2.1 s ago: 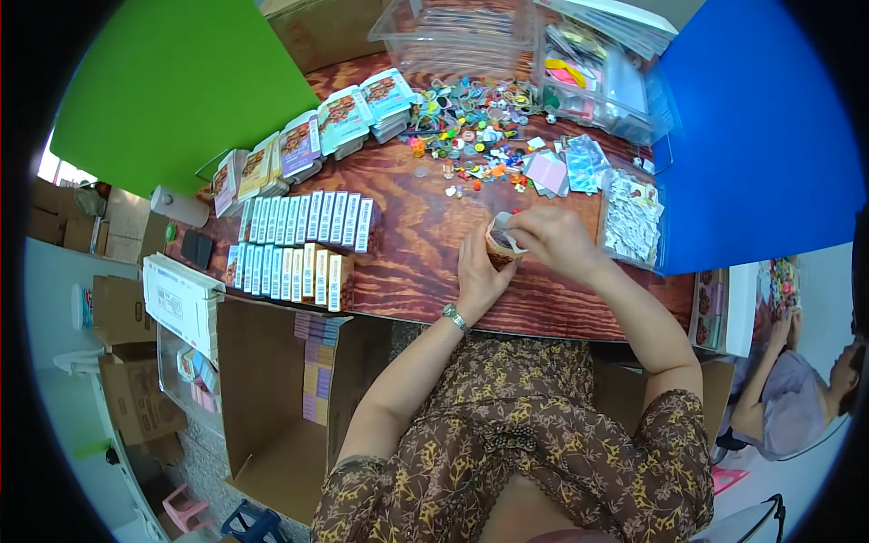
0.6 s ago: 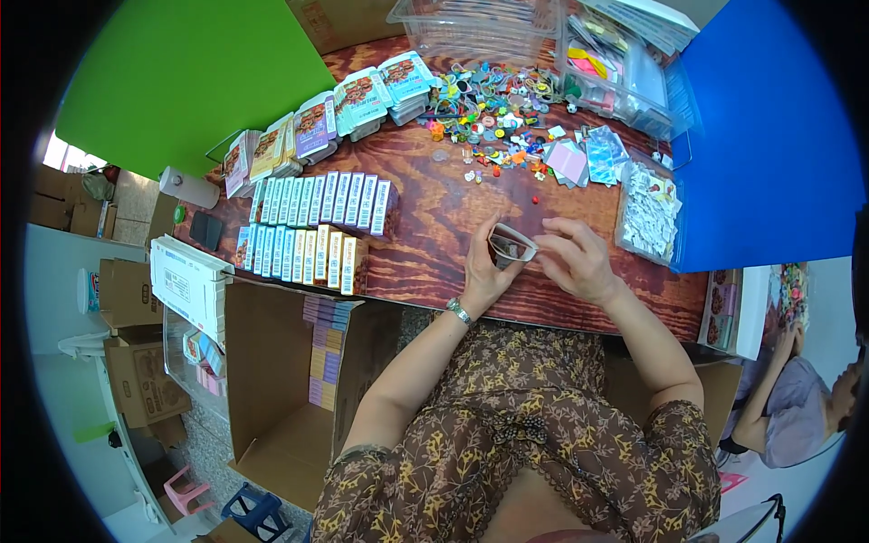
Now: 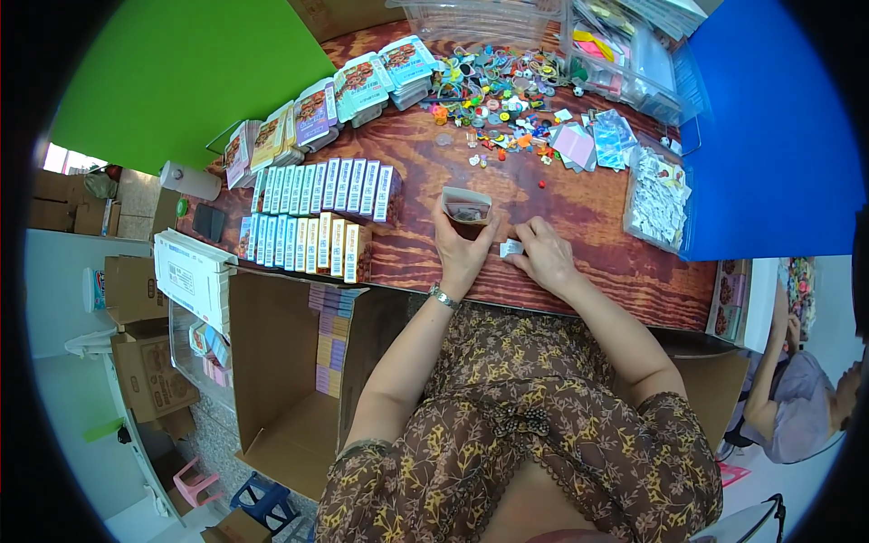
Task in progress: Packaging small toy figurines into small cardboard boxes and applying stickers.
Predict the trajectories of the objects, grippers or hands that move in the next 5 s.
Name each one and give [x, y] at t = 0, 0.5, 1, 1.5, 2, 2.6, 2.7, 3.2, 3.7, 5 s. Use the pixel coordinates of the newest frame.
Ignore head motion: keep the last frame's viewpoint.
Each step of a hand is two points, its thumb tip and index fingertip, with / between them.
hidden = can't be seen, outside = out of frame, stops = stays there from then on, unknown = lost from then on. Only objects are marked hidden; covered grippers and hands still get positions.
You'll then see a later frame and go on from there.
small orange cardboard box: [467, 214] [473, 216] [504, 223] [504, 227] [508, 221] [511, 230] [511, 230] [511, 230] [504, 230] [499, 234]
small silver packet: [511, 248] [512, 246] [506, 222] hidden hidden hidden hidden hidden hidden hidden
left hand: [497, 221]/[450, 192] [501, 224]/[454, 191] [518, 239]/[490, 201] [524, 243]/[496, 205] [525, 246]/[491, 204] [521, 249]/[491, 211] [515, 247]/[492, 215] [503, 242]/[498, 222] [502, 241]/[496, 218] [501, 244]/[501, 228]
right hand: [509, 260]/[516, 233] [514, 248]/[523, 236] [516, 229]/[516, 213] [513, 222]/[510, 209] [511, 222]/[512, 198] [534, 239]/[524, 225] [535, 238]/[523, 224] [530, 224]/[522, 212] [521, 230]/[514, 216] [526, 243]/[510, 222]

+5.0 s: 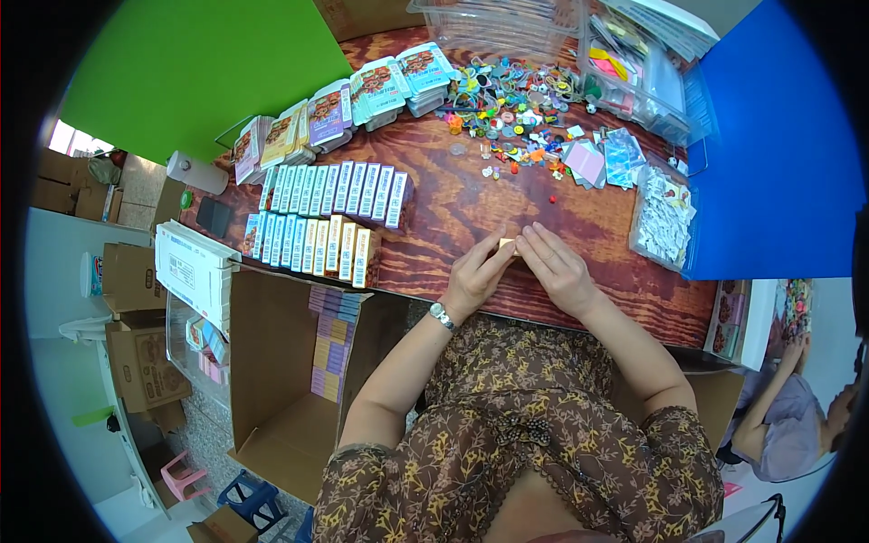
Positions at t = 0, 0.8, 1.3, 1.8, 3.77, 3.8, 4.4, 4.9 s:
small orange cardboard box: [511, 248] [386, 249] [384, 249] [380, 260] stops
bunch of flat pink boxes: hidden hidden hidden hidden [253, 139] [254, 139] [254, 136] [227, 114]
left hand: [511, 258]/[512, 241] [389, 262]/[392, 232] [402, 268]/[384, 234] [355, 223]/[329, 192] [262, 145]/[250, 150] [262, 145]/[251, 151] [246, 157]/[229, 127] [231, 145]/[208, 114]
right hand: [536, 258]/[521, 237] [493, 264]/[482, 239] [486, 261]/[477, 238] [492, 260]/[484, 241] [499, 268]/[489, 257] [499, 268]/[489, 257] [497, 265]/[487, 254] [489, 250]/[482, 239]

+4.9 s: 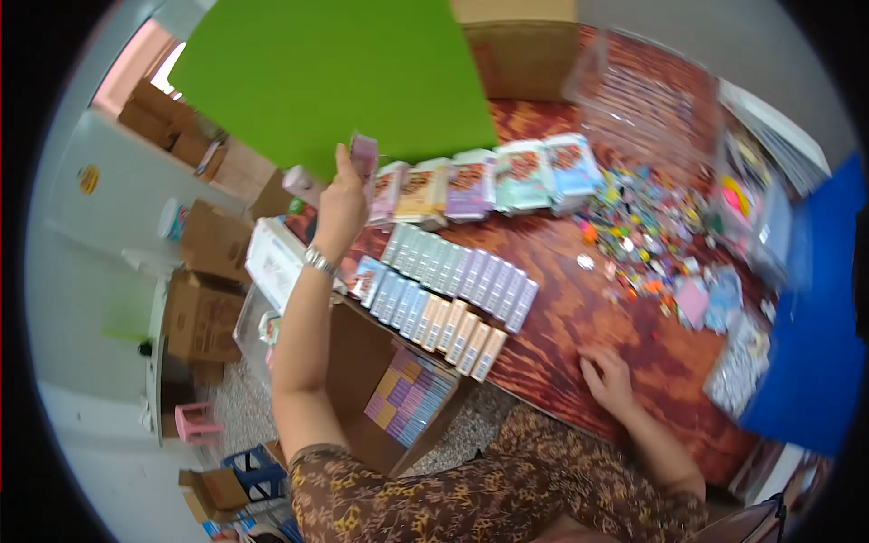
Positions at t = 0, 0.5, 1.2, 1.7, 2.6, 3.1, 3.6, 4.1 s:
bunch of flat pink boxes: [363, 163] [588, 329] [574, 333] stops
small pink cardboard box: hidden [605, 323] [604, 333] [636, 382] [655, 398] [647, 398] [640, 393] [632, 392]
left hand: [359, 188]/[338, 149] [597, 359]/[611, 333] [600, 348]/[577, 297] [630, 380]/[631, 346] [639, 402]/[653, 381] [641, 398]/[654, 378] [636, 395]/[637, 359] [624, 394]/[621, 353]
right hand: [585, 362]/[581, 350] [624, 324]/[617, 304] [626, 339]/[642, 310] [628, 397]/[648, 370] [674, 395]/[675, 379] [663, 397]/[658, 380] [653, 394]/[656, 379] [644, 404]/[649, 384]

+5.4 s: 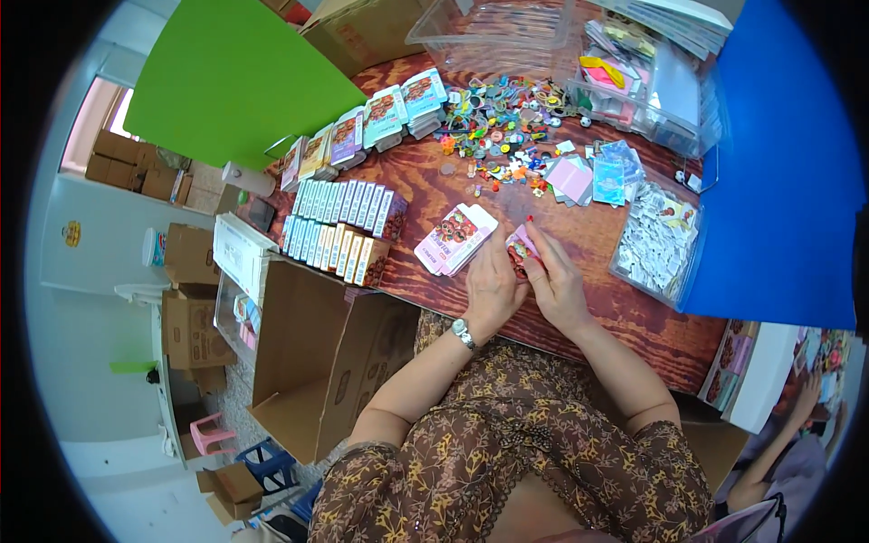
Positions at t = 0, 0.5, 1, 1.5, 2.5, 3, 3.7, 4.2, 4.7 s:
small pink cardboard box: [523, 251] [572, 254] [588, 253] stops
small pink cardboard box: hidden hidden [449, 241] [422, 275] [401, 275] [402, 276] [454, 278] [490, 274] [449, 284]
small pink cardboard box: hidden hidden hidden hidden hidden hidden hidden [482, 225] [475, 249]
left hand: [524, 274]/[500, 224] [479, 251]/[441, 205] [481, 252]/[447, 215] [491, 277]/[469, 241] [484, 276]/[445, 233] [481, 281]/[443, 235] [509, 287]/[472, 235] [484, 254]/[450, 205] [491, 270]/[440, 218]
right hand: [533, 258]/[530, 227] [579, 228]/[573, 209] [521, 254]/[513, 224] [489, 274]/[480, 253] [488, 263]/[484, 253] [490, 274]/[489, 249] [521, 266]/[520, 246] [540, 248]/[539, 222] [493, 237]/[494, 216]

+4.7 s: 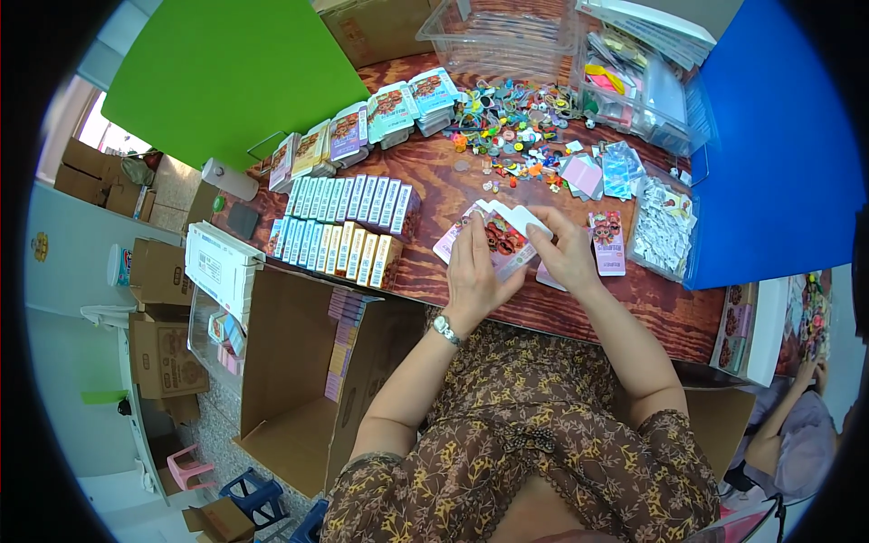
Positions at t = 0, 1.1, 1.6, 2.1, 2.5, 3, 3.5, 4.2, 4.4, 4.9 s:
small pink cardboard box: [506, 242] [503, 254] [496, 260] [490, 259] [488, 258] [525, 264] [551, 259] stops
small pink cardboard box: hidden hidden hidden hidden hidden hidden [491, 225] [497, 237] [508, 248] [503, 254]
left hand: [517, 264]/[472, 211] [516, 266]/[500, 231] [512, 269]/[490, 226] [506, 266]/[476, 221] [508, 271]/[475, 222] [523, 272]/[480, 217] [496, 256]/[460, 205] [513, 256]/[479, 214] [516, 264]/[496, 225] [515, 266]/[495, 224]
right hand: [527, 228]/[524, 208] [534, 253]/[531, 235] [521, 255]/[517, 243] [520, 255]/[513, 241] [525, 264]/[522, 235] [554, 242]/[551, 214] [572, 233]/[562, 216] [520, 254]/[519, 233] [521, 259]/[519, 240] [521, 248]/[516, 236]

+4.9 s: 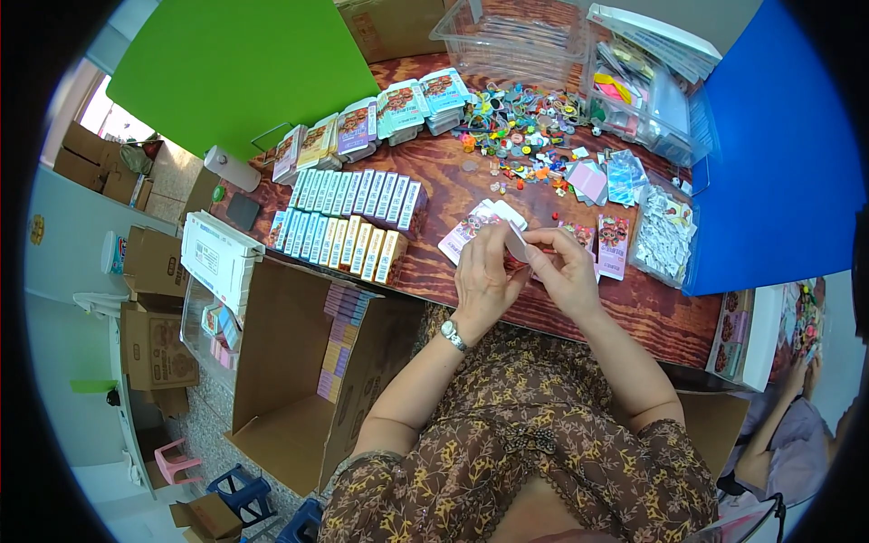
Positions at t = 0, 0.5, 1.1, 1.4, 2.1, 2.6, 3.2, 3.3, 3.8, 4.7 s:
small pink cardboard box: [516, 252] [513, 249] [521, 251] [540, 255] [604, 260] [610, 250] stops
small pink cardboard box: hidden hidden hidden hidden [489, 221] [512, 243] [512, 255] [510, 254] [512, 251] [508, 263]
left hand: [522, 266]/[507, 223] [519, 266]/[491, 214] [520, 271]/[497, 218] [536, 269]/[510, 216] [498, 247]/[463, 200] [522, 261]/[493, 217] [519, 270]/[505, 230] [520, 272]/[497, 223] [508, 265]/[490, 219] [509, 278]/[488, 228]
right hand: [531, 248]/[526, 236] [528, 247]/[523, 236] [536, 265]/[537, 232] [554, 245]/[556, 217] [597, 222]/[597, 195] [525, 260]/[526, 241] [536, 251]/[526, 240] [528, 256]/[522, 242] [530, 257]/[522, 241] [524, 276]/[522, 250]

